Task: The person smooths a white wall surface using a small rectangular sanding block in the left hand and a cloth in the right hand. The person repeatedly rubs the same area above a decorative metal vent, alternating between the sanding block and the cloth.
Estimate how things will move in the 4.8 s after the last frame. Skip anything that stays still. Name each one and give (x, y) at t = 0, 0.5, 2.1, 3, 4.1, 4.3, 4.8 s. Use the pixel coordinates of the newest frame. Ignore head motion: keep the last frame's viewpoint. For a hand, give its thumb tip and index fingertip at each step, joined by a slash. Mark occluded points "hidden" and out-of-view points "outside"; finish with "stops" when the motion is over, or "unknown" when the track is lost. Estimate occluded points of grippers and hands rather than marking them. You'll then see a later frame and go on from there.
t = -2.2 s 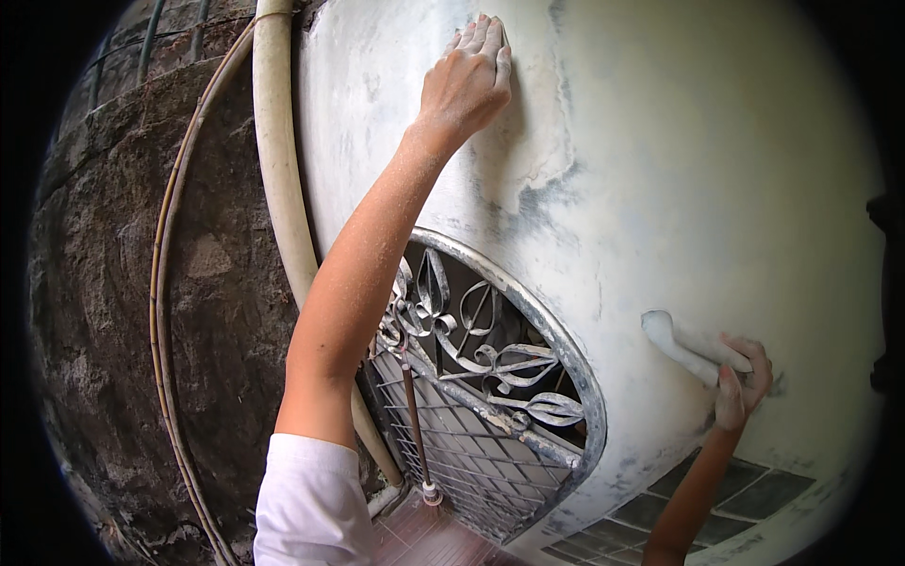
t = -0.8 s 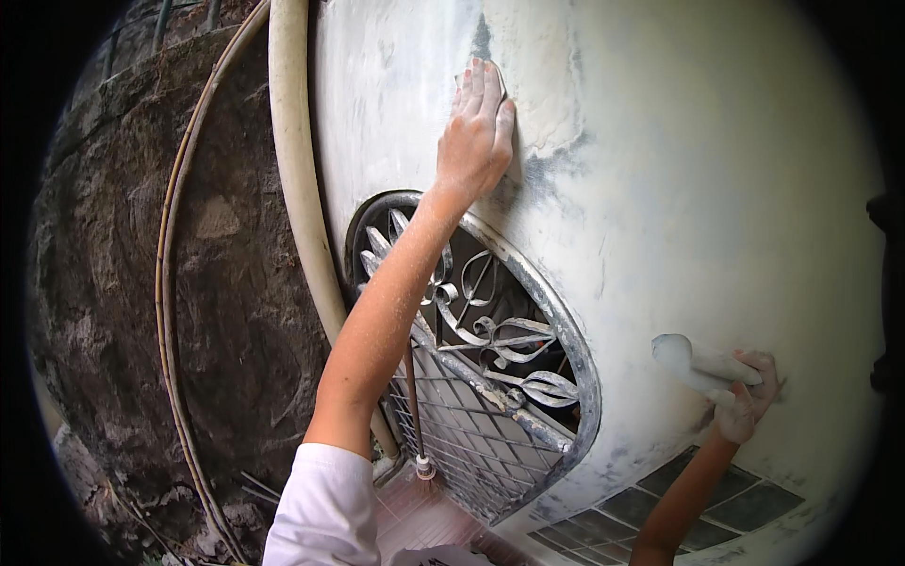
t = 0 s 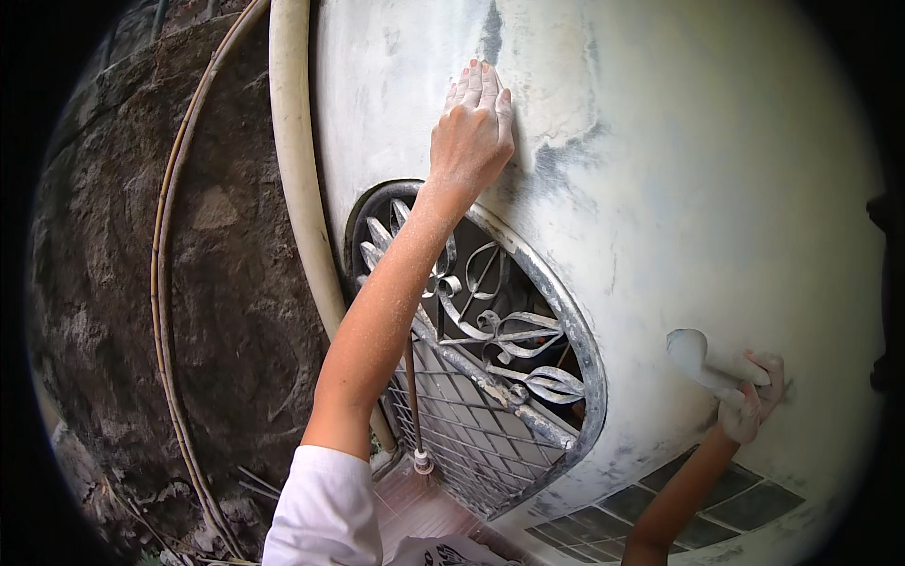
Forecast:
small reddish-brown sanding block: (484, 89) hidden (525, 85) (525, 483) (466, 464) (445, 442) (447, 457)
dusty white-grey cloth: (711, 364) (711, 361) (668, 388) (560, 451) (481, 441) (503, 416) (521, 411)
left hand: (504, 105)/(483, 76) (510, 147)/(492, 115) (545, 108)/(520, 65) (508, 476)/(529, 465) (452, 437)/(481, 429) (452, 448)/(448, 427) (446, 458)/(434, 430)
right hand: (743, 391)/(745, 358) (742, 391)/(746, 354) (699, 401)/(706, 369) (598, 452)/(597, 456) (496, 452)/(489, 431) (511, 415)/(505, 407) (537, 407)/(527, 389)

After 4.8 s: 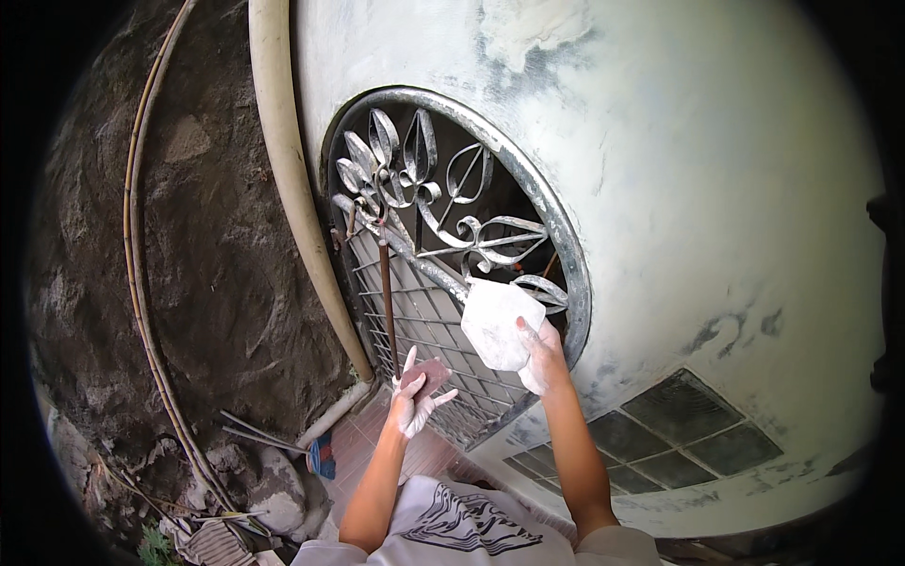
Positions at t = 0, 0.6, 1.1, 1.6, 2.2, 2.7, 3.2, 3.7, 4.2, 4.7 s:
small reddish-brown sanding block: (426, 378) (403, 200) (469, 224) (525, 236) (511, 215) (526, 200) (525, 201) (521, 199) (514, 200) (506, 199)
dusty white-grey cloth: (502, 324) (586, 82) (574, 44) (574, 46) (527, 10) (517, 42) (528, 69) (539, 78) (515, 48) (506, 25)
left hand: (425, 377)/(412, 350) (405, 197)/(408, 180) (477, 238)/(474, 207) (531, 244)/(535, 213) (519, 224)/(529, 208) (536, 206)/(540, 192) (536, 206)/(525, 176) (534, 206)/(521, 185) (525, 201)/(519, 191) (518, 196)/(509, 192)
right hand: (519, 319)/(508, 302) (591, 121)/(551, 71) (564, 83)/(537, 38) (562, 83)/(533, 34) (528, 38)/outside (523, 72)/(486, 29) (503, 95)/(497, 46) (513, 106)/(511, 59) (494, 74)/(481, 26) (479, 47)/(468, 3)

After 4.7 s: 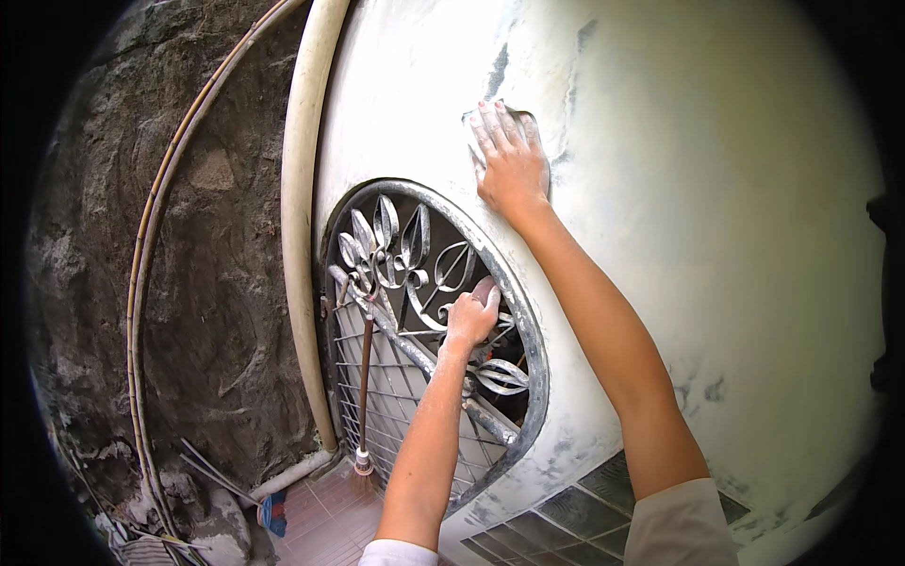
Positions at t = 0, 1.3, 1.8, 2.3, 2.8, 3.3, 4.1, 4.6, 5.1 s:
dusty white-grey cloth: (502, 139) (505, 184) (568, 66) (604, 19) (521, 116) (531, 108) outside outside outside
left hand: (494, 290)/(488, 286) (496, 295)/(492, 296) (497, 299)/(495, 289) (499, 301)/(495, 286) (498, 303)/(493, 284) (497, 305)/(492, 290) (496, 307)/(488, 299) stops
right hand: (478, 156)/(475, 115) (489, 220)/(479, 177) (547, 81)/(542, 45) (579, 30)/(573, 1) (510, 148)/(490, 116) (530, 139)/(508, 110) outside/(583, 3) (556, 9)/outside (531, 10)/outside

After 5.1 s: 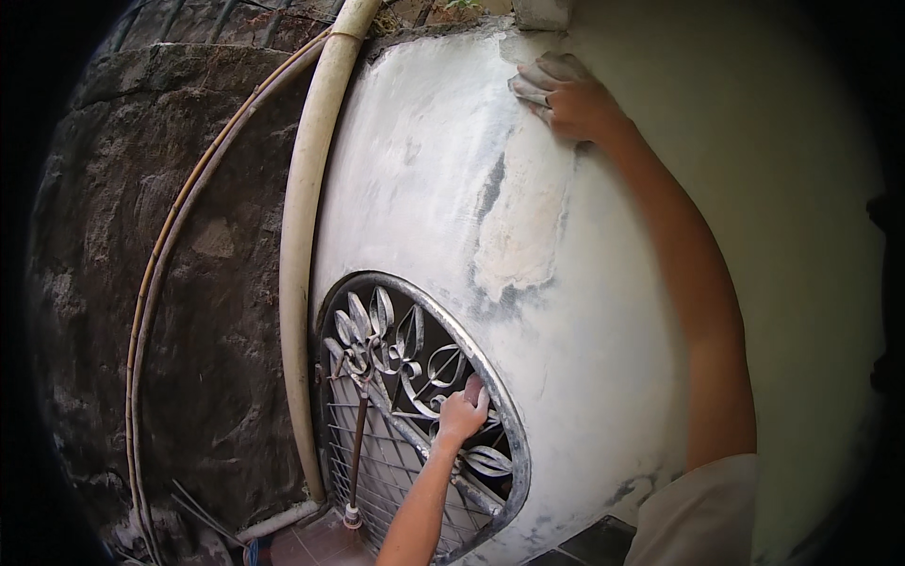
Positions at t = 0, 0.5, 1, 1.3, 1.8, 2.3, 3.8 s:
dusty white-grey cloth: (547, 81) (561, 72) (509, 139) (585, 54) (534, 102) (511, 105) (515, 171)
right hand: (529, 105)/(515, 82) (543, 97)/(543, 87) (497, 168)/(476, 150) (571, 89)/(568, 82) (514, 127)/(505, 93) (492, 125)/(484, 97) (493, 198)/(482, 166)

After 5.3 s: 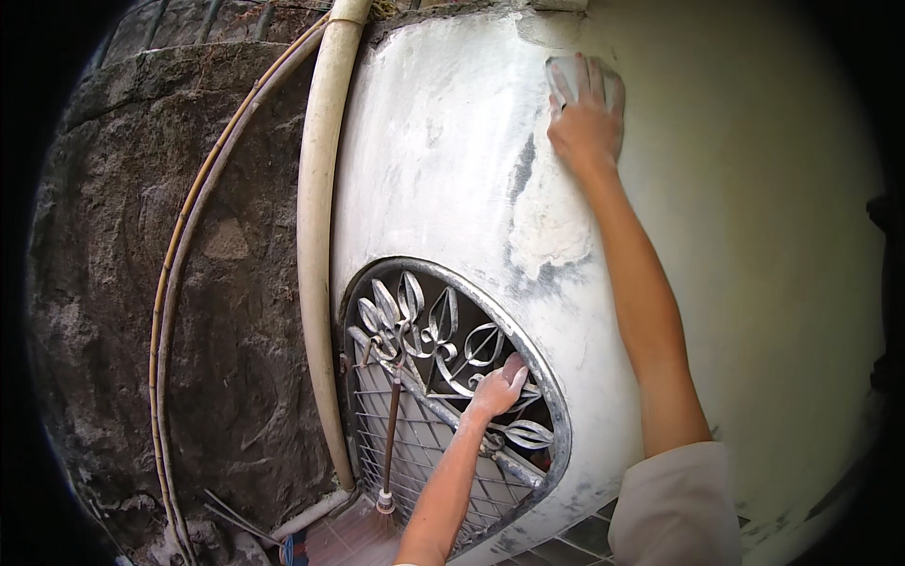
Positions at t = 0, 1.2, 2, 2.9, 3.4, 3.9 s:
dusty white-grey cloth: (581, 83) (615, 41) (609, 58) (609, 53) (582, 274) (618, 72)
right hand: (556, 96)/(560, 62) (592, 43)/(594, 16) (582, 75)/(584, 44) (578, 54)/(593, 18) (545, 289)/(564, 249) (581, 59)/(603, 30)

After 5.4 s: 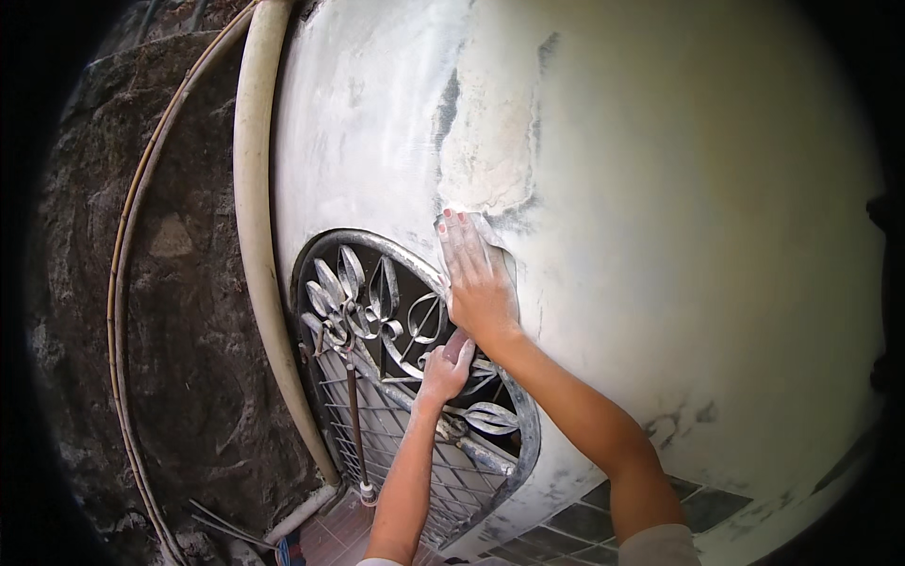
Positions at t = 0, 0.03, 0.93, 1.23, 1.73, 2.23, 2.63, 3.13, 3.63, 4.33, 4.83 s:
small reddish-brown sanding block: (457, 345) (456, 346) (465, 341) (464, 340) (456, 338) (435, 337) (434, 342) (417, 513) (464, 523) (478, 473) (483, 169)
dusty white-grey cloth: (477, 245) (477, 247) (500, 223) (523, 89) (513, 172) (467, 279) (455, 442) (452, 517) (496, 539) (516, 527) (492, 531)
left hand: (468, 344)/(469, 335) (468, 344)/(469, 336) (477, 341)/(474, 330) (476, 341)/(474, 334) (468, 335)/(465, 329) (457, 337)/(446, 322) (443, 356)/(436, 338) (432, 520)/(431, 506) (466, 530)/(468, 513) (486, 474)/(486, 463) (507, 175)/(507, 134)
right hand: (449, 277)/(448, 223) (448, 276)/(447, 222) (468, 250)/(463, 202) (485, 111)/(482, 68) (473, 192)/(472, 143) (440, 307)/(431, 278) (460, 440)/(449, 434) (452, 505)/(438, 502) (495, 524)/(481, 519) (520, 518)/(515, 508) (492, 524)/(487, 522)

